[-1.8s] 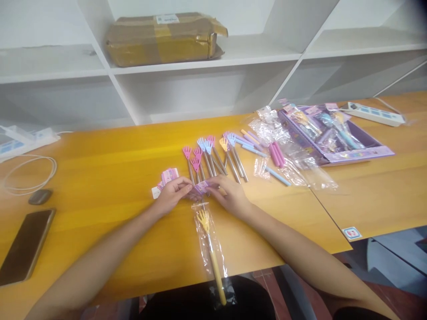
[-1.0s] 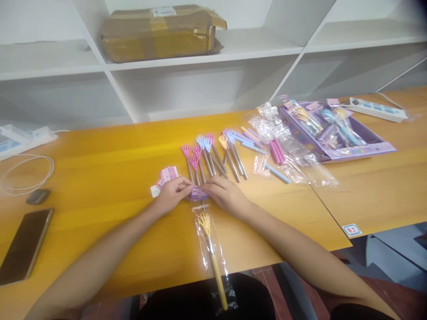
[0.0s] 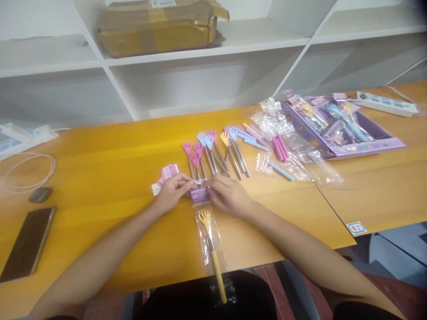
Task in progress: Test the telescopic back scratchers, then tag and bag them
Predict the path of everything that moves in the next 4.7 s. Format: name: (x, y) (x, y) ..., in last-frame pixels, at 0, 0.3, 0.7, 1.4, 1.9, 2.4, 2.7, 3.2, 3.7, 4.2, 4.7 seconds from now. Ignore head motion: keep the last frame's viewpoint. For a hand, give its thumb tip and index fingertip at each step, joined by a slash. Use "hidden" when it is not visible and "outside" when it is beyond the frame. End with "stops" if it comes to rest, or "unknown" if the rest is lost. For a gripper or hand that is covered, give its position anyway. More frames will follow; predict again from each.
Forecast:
yellow back scratcher in clear bag with purple tag: (211, 244) (212, 243) (212, 243) (216, 240) (213, 231) (208, 232) (205, 231) (207, 236) (206, 238) (209, 235) (211, 235)
left hand: (193, 182)/(192, 184) (194, 182)/(192, 184) (194, 183)/(192, 185) (201, 199)/(202, 194) (202, 196)/(199, 194) (202, 196)/(198, 194) (200, 194)/(198, 192) (202, 199)/(203, 195) (201, 194)/(194, 196) (199, 192)/(196, 193) (199, 192)/(198, 193)
right hand: (210, 190)/(203, 188) (211, 190)/(204, 191) (209, 195)/(195, 193) (210, 183)/(209, 185) (210, 189)/(204, 187) (209, 192)/(201, 189) (208, 194)/(204, 193) (202, 192)/(217, 190) (202, 192)/(211, 185) (208, 190)/(207, 181) (211, 189)/(206, 181)

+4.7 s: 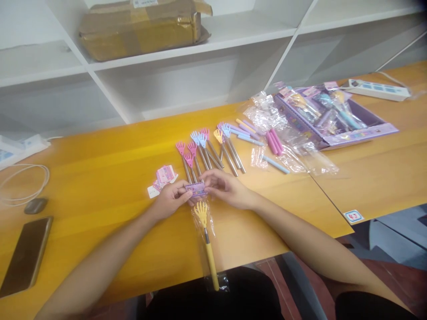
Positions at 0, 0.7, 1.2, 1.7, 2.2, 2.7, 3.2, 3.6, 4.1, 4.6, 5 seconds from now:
yellow back scratcher in clear bag with purple tag: (206, 236) (205, 228) (274, 183) (307, 140) (332, 107) stops
blue-claw telescopic metal back scratcher: (235, 150) (235, 150) (235, 150) (235, 150) (235, 150) (234, 150) (255, 121) (246, 133) (234, 143) (305, 126) (200, 195)
light blue handle sleeve: (250, 140) (250, 140) (250, 140) (250, 140) (250, 140) (250, 140) (250, 140) (250, 140) (244, 138) (238, 137) (192, 199)
left hand: (194, 192)/(194, 193) (186, 184)/(187, 180) (181, 181)/(189, 179) (184, 185)/(189, 186) (188, 195)/(192, 196) (188, 196)/(193, 199) (189, 197)/(193, 200) (190, 198)/(194, 201) (190, 200)/(195, 202) (191, 198)/(195, 199) (197, 201)/(199, 204)
right hand: (205, 189)/(200, 180) (209, 226)/(218, 221) (275, 182)/(282, 192) unknown

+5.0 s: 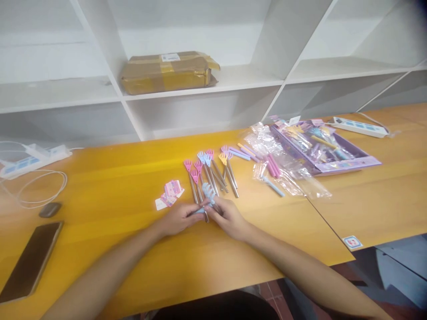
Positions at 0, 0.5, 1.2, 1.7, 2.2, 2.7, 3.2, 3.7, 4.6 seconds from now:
blue-claw telescopic metal back scratcher: (213, 203) (253, 179) (249, 180) (240, 186) (241, 183) (230, 187) (217, 194) (211, 199) (210, 203)
light blue handle sleeve: (202, 210) (196, 202) (195, 202) (192, 201) (190, 199) (186, 203) (184, 206) (184, 209) (183, 211)
left hand: (203, 215)/(204, 219) (199, 203)/(201, 209) (199, 203)/(206, 199) (194, 201)/(202, 195) (192, 199)/(201, 194) (187, 200)/(193, 200) (183, 200)/(189, 201) (182, 204)/(188, 208) (182, 207)/(187, 210)
right hand: (205, 208)/(201, 210) (243, 175)/(229, 193) (237, 179)/(228, 189) (229, 184)/(219, 193) (250, 170)/(234, 174) (240, 170)/(237, 173) (226, 183)/(221, 191) (218, 195)/(213, 199) (216, 199)/(212, 204)

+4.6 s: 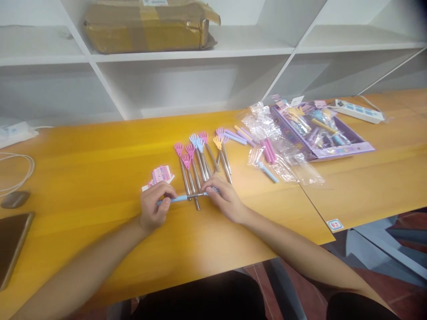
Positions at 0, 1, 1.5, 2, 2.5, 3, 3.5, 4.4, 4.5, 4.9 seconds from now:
blue-claw telescopic metal back scratcher: (200, 195) (188, 184) (183, 153) (160, 150) (160, 145) (190, 91) (190, 81) stops
light blue handle sleeve: (171, 200) (145, 185) (138, 162) (63, 161) (59, 161) outside outside outside outside outside
left hand: (169, 196)/(175, 199) (160, 191)/(159, 180) (159, 164)/(159, 161) (143, 156)/(150, 138) (148, 151)/(155, 148) outside outside (1, 114)/outside (3, 113)/outside outside
right hand: (207, 187)/(203, 192) (211, 190)/(205, 189) (204, 144)/(191, 156) (178, 146)/(161, 149) (177, 141)/(167, 150) (316, 69)/(314, 80) (314, 79)/(324, 73) (329, 71)/(321, 62) (332, 72)/(321, 65) (336, 66)/(323, 64)

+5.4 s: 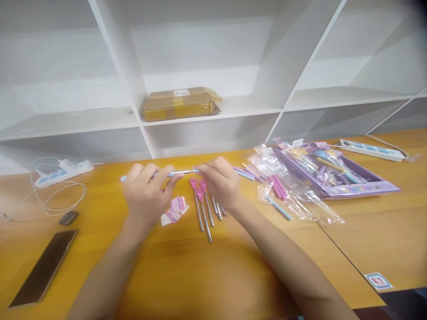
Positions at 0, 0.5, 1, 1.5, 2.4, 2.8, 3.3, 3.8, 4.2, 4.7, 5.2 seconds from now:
blue-claw telescopic metal back scratcher: (189, 172) (190, 173) (189, 175) (188, 177) (183, 172) (184, 157) (193, 156) (194, 159) (196, 157) (198, 155) (198, 154)
light blue handle sleeve: (145, 177) (147, 174) (144, 176) (144, 175) (130, 171) (103, 165) (109, 167) (116, 167) (117, 167) (113, 166) (109, 164)
left hand: (181, 174)/(174, 173) (180, 175)/(174, 174) (178, 177)/(174, 176) (179, 178)/(176, 178) (164, 174)/(158, 181) (125, 167)/(117, 172) (131, 167)/(129, 170) (134, 169)/(136, 169) (135, 168)/(139, 168) (134, 167)/(135, 168) (133, 164)/(134, 165)
right hand: (201, 171)/(191, 169) (202, 174)/(195, 173) (202, 176)/(194, 175) (201, 178)/(193, 177) (201, 171)/(197, 172) (241, 150)/(239, 153) (258, 151)/(256, 152) (255, 154)/(251, 154) (260, 151)/(254, 151) (263, 148)/(258, 148) (265, 147)/(259, 148)

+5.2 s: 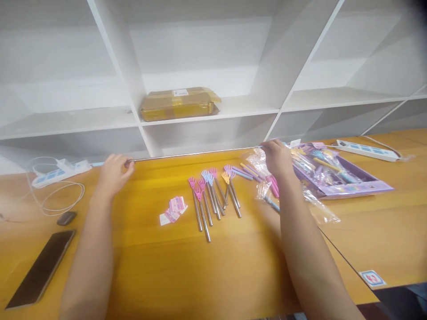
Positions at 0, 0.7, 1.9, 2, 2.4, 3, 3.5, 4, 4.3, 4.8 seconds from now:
blue-claw telescopic metal back scratcher: (197, 154) (194, 157) (190, 177) (190, 176) (189, 179) (188, 176) (180, 154) (206, 150) (208, 150) (203, 150)
light blue handle sleeve: (107, 164) (130, 165) (156, 172) (156, 172) (152, 171) (146, 170) (76, 161) (100, 161) (100, 161) (83, 162)
left hand: (132, 164)/(133, 165) (155, 163)/(157, 163) (182, 177)/(186, 176) (184, 178)/(186, 176) (185, 178)/(186, 177) (182, 176)/(183, 176) (116, 158)/(118, 158) (135, 159)/(139, 158) (137, 158)/(142, 157) (127, 158)/(132, 155)
right hand: (263, 146)/(257, 147) (235, 153)/(227, 154) (194, 177)/(194, 179) (193, 177)/(194, 179) (192, 178)/(193, 180) (193, 177)/(194, 179) (237, 150)/(237, 153) (273, 147)/(272, 144) (280, 146)/(277, 143) (274, 146)/(272, 143)

